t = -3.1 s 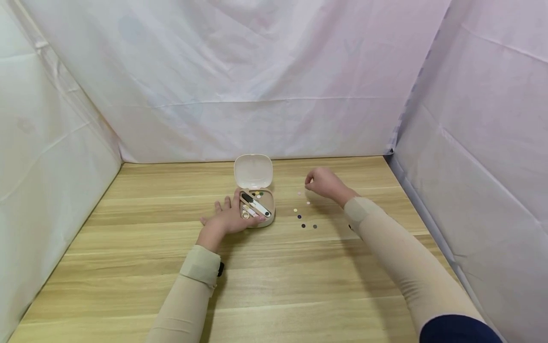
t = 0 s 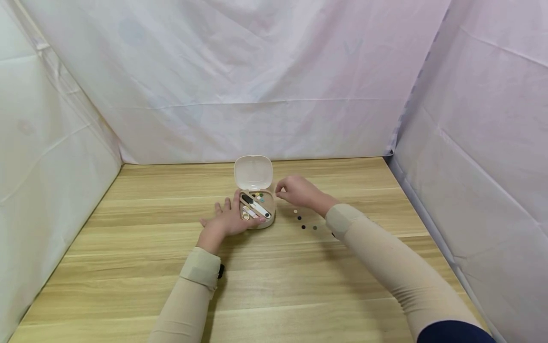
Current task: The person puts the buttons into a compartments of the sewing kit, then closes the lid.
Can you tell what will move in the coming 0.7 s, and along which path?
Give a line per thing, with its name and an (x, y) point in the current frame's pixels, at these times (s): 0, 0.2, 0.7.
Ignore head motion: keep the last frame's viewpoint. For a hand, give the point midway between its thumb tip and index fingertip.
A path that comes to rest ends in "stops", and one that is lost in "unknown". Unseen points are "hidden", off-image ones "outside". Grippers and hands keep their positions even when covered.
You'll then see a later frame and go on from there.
right hand: (277, 196) (283, 194) (295, 195)

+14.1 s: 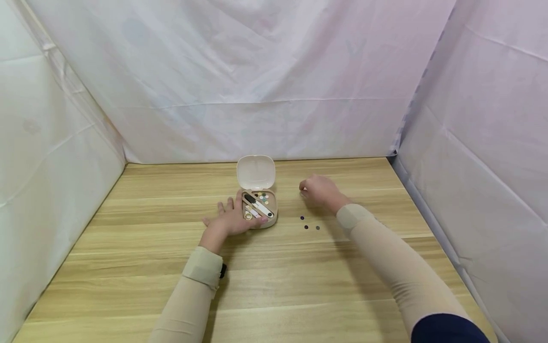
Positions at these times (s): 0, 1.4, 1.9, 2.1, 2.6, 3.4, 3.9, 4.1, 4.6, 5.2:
right hand: (302, 193) (304, 198) (305, 198) (304, 200) (309, 199) stops

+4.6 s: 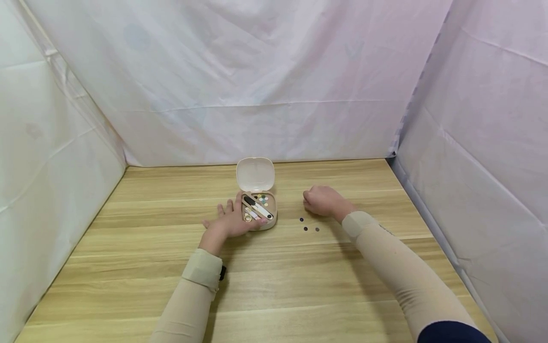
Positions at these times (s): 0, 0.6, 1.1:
pale pink button: (305, 199) (304, 198) (289, 195)
right hand: (310, 204) (309, 204) (294, 199)

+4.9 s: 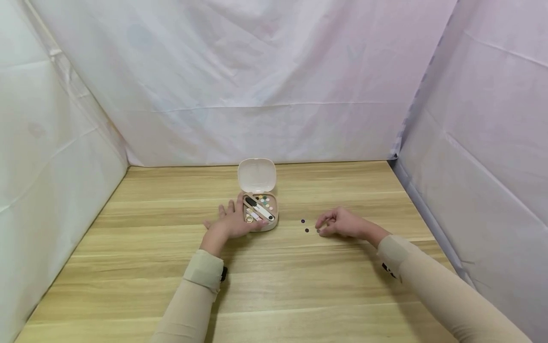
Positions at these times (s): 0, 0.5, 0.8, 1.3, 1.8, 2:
gray-brown button: (319, 231) (320, 231) (321, 231) (319, 227) (301, 206) (290, 204)
right hand: (319, 233) (322, 235) (323, 234) (322, 228) (304, 206) (293, 205)

